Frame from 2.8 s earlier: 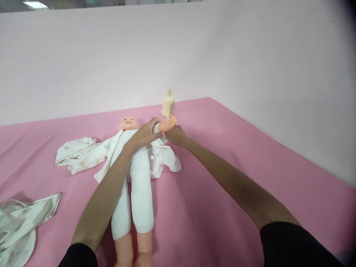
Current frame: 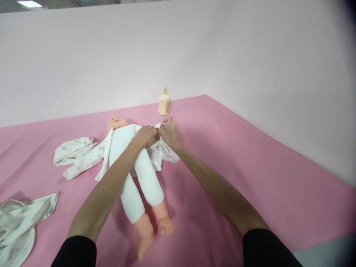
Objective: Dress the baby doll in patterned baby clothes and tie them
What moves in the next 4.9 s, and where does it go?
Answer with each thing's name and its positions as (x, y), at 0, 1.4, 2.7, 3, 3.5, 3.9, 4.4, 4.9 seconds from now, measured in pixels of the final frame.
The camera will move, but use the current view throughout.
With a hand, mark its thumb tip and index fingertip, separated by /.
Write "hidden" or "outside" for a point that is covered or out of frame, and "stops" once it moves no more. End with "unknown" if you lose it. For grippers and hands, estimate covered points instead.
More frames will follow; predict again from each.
baby doll: (137, 159) (136, 157) (129, 161) (128, 161) (128, 166) stops
white patterned baby shirt: (155, 151) (154, 149) (151, 147) (145, 150) (148, 146) (127, 144) (126, 158) (127, 158)
left hand: (157, 136)/(155, 138) (147, 134)/(149, 129) (125, 140)/(117, 135) (124, 141)/(117, 137) (117, 141)/(109, 142) (116, 143)/(117, 140) (113, 143)/(112, 147) (112, 136)/(115, 133)
right hand: (164, 126)/(163, 123) (160, 126)/(160, 123) (140, 123)/(140, 125) (132, 127)/(131, 129) (155, 152)/(163, 152) (121, 159)/(123, 162) (130, 140)/(132, 143) (116, 133)/(125, 134)

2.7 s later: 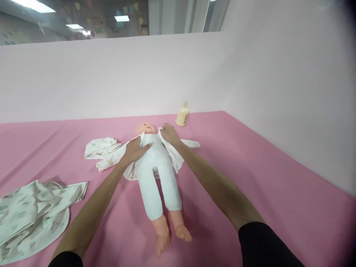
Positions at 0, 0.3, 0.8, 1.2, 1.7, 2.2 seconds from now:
white patterned baby shirt: (172, 153) (167, 154) (171, 151) (154, 146) (152, 159) (149, 159)
left hand: (151, 143)/(142, 138) (150, 144)/(141, 139) (143, 142)/(135, 143) (145, 144)/(144, 141) (143, 144)/(140, 147) (138, 138)/(139, 135)
right hand: (164, 129)/(164, 131) (157, 132)/(156, 133) (176, 158)/(185, 159) (148, 159)/(150, 161) (158, 143)/(159, 146) (143, 136)/(150, 137)

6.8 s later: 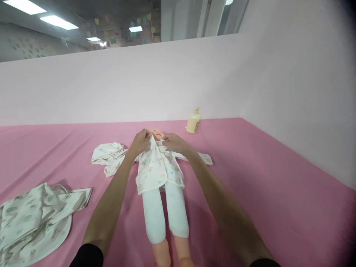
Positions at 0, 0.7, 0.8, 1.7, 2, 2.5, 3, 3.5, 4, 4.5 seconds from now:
left hand: (149, 135)/(150, 137) (155, 138)/(152, 137) (155, 138)/(151, 137) (155, 141)/(153, 140) (155, 141)/(153, 139) (155, 141)/(153, 140) (154, 141)/(157, 141) (154, 141)/(153, 138) (154, 141)/(155, 141) (155, 142)/(155, 143)
right hand: (166, 144)/(170, 142) (165, 151)/(166, 143) (168, 151)/(167, 144) (173, 177)/(168, 179) (172, 193)/(167, 197) (159, 146)/(161, 145) (160, 141)/(165, 143) (158, 140)/(159, 143) stops

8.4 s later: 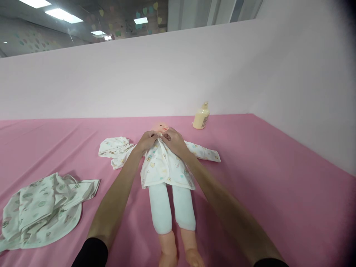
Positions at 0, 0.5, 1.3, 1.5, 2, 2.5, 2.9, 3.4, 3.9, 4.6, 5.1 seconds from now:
right hand: (161, 136)/(163, 138) (162, 136)/(162, 136) (163, 135)/(163, 138) (163, 135)/(163, 138) (163, 137)/(164, 138) (162, 134)/(166, 141) (170, 136)/(172, 141) (167, 136)/(168, 138) (168, 134)/(168, 137) (165, 136)/(168, 138) (165, 136)/(164, 140)

